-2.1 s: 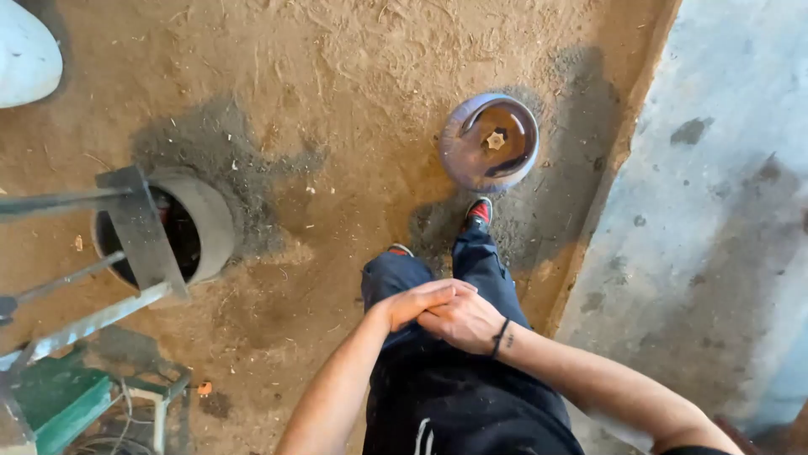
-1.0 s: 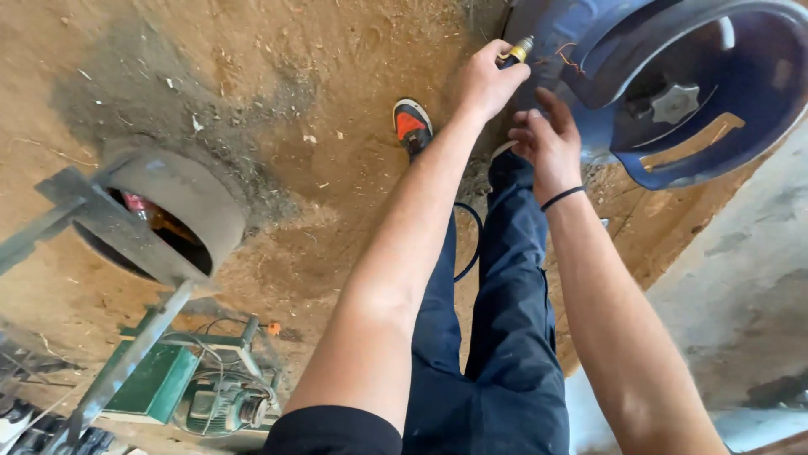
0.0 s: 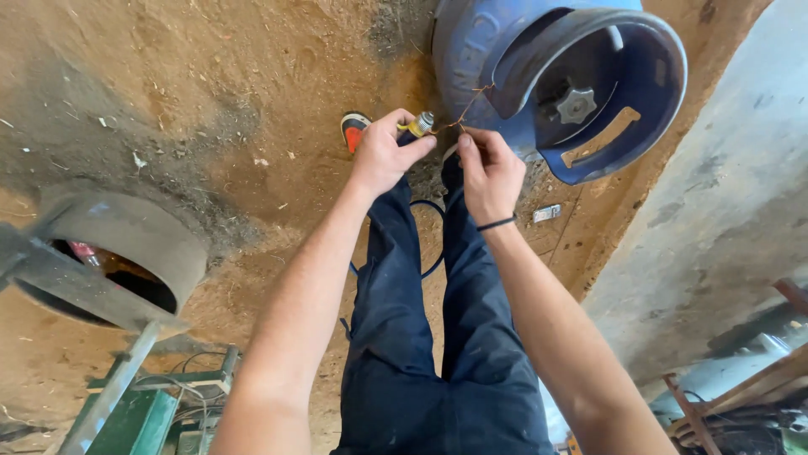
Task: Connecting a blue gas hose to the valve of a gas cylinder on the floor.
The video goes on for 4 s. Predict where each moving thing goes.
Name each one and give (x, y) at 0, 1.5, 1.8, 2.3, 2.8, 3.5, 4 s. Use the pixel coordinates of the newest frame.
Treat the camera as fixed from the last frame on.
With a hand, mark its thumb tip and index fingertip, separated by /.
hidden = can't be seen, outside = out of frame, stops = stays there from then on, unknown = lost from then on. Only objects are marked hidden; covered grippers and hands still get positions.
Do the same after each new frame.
blue gas hose with brass fitting: (415, 126) (408, 131) (404, 136) (395, 153) (395, 154) (404, 165) (387, 173)
left hand: (434, 140)/(423, 129) (422, 140)/(411, 132) (418, 142)/(403, 141) (409, 156)/(399, 146) (417, 161)/(409, 150) (420, 173)/(416, 156) (414, 184)/(404, 166)
right hand: (464, 137)/(462, 130) (463, 145)/(451, 148) (403, 81)/(402, 85) (403, 92)/(395, 92) (434, 140)/(431, 101) (423, 177)/(415, 166) (414, 207)/(408, 174)

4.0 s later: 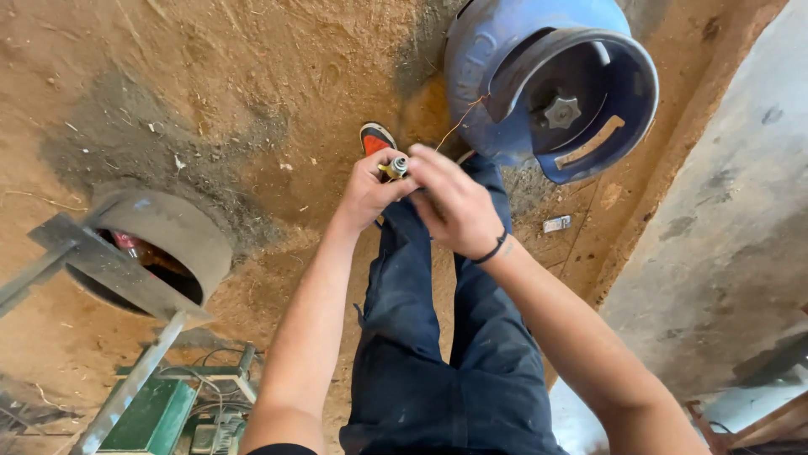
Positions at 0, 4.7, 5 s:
blue gas hose with brass fitting: (393, 169) outside hidden
left hand: (417, 180)/(408, 164) outside unknown
right hand: (411, 193)/(404, 164) outside unknown

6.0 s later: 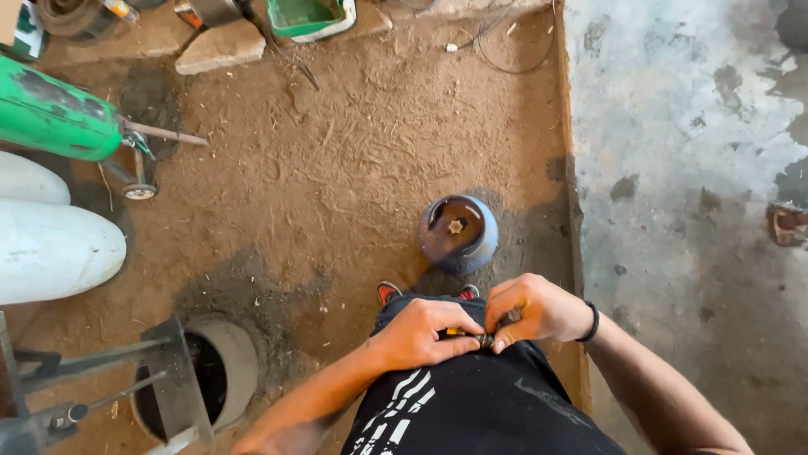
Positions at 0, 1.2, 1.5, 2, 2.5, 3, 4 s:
blue gas hose with brass fitting: (460, 334) (453, 312) (456, 326) (457, 329) (456, 325) (454, 324) (388, 271)
small dark metal connector piece: (508, 320) (478, 317) (474, 329) (504, 314) (503, 306) (470, 323) hidden
left hand: (482, 344)/(481, 336) (468, 328)/(469, 307) (461, 331)/(465, 316) (460, 333)/(463, 321) (458, 331)/(463, 316) (461, 331)/(467, 309) (390, 276)/(381, 263)
right hand: (488, 351)/(489, 333) (474, 334)/(473, 308) (469, 344)/(467, 322) (499, 324)/(496, 303) (499, 314)/(493, 292) (477, 327)/(462, 313) (398, 265)/(393, 258)

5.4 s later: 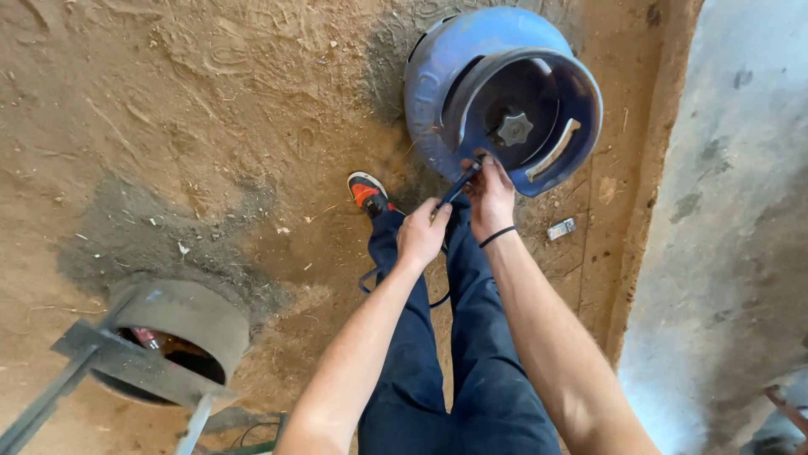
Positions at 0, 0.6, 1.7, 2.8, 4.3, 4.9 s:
blue gas hose with brass fitting: (457, 187) (462, 178) (471, 172) (479, 176) (464, 176) (460, 178)
left hand: (448, 206)/(445, 203) (454, 193)/(452, 191) (467, 185)/(462, 183) (470, 211)/(470, 211) (456, 199)/(456, 197) (456, 198)/(456, 197)
right hand: (486, 158)/(477, 151) (494, 154)/(488, 151) (482, 155)/(469, 154) (466, 188)/(463, 185) (492, 144)/(490, 150) (485, 144)/(487, 147)

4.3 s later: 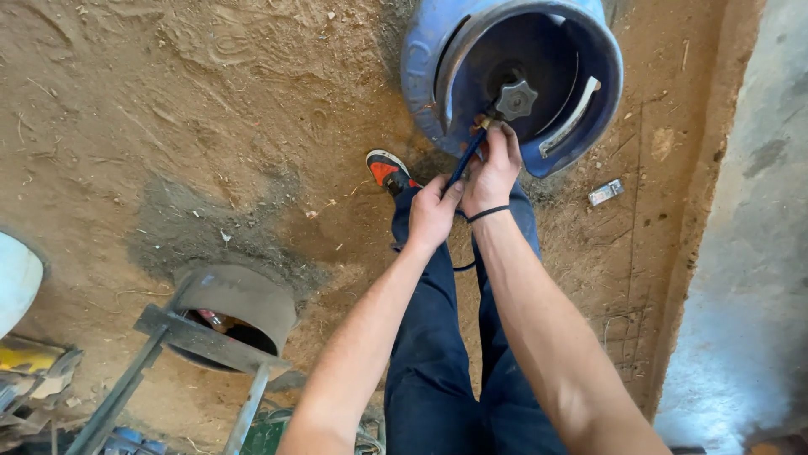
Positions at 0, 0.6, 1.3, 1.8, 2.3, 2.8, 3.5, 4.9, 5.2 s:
right hand: (492, 121)/(493, 127) (484, 122)/(488, 124) (480, 123)/(495, 128) (481, 120)/(500, 126) (490, 121)/(504, 128) (477, 125)/(533, 107) (484, 121)/(497, 128) (491, 127)/(482, 121) (495, 126)/(481, 118)

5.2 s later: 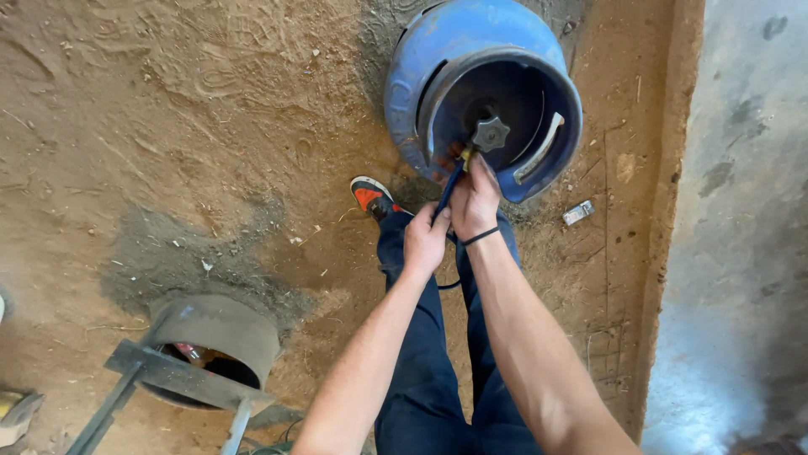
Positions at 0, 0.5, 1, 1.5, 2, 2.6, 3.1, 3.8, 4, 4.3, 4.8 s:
left hand: (445, 209)/(448, 206) (440, 207)/(443, 203) (443, 208)/(442, 203) (435, 203)/(430, 196) (439, 201)/(428, 198) (443, 204)/(433, 202) (446, 206)/(436, 206) (444, 206)/(435, 205) (443, 207)/(433, 203) (441, 208)/(430, 201) (439, 204)/(429, 198)
right hand: (475, 153)/(461, 145) (442, 187)/(461, 167) (464, 158)/(469, 157) (471, 163)/(455, 152) (468, 158)/(472, 157) (464, 151)/(468, 152) (477, 156)/(463, 147) (464, 158)/(462, 155) (471, 161)/(454, 155) (476, 161)/(454, 156) (478, 160)/(456, 156)

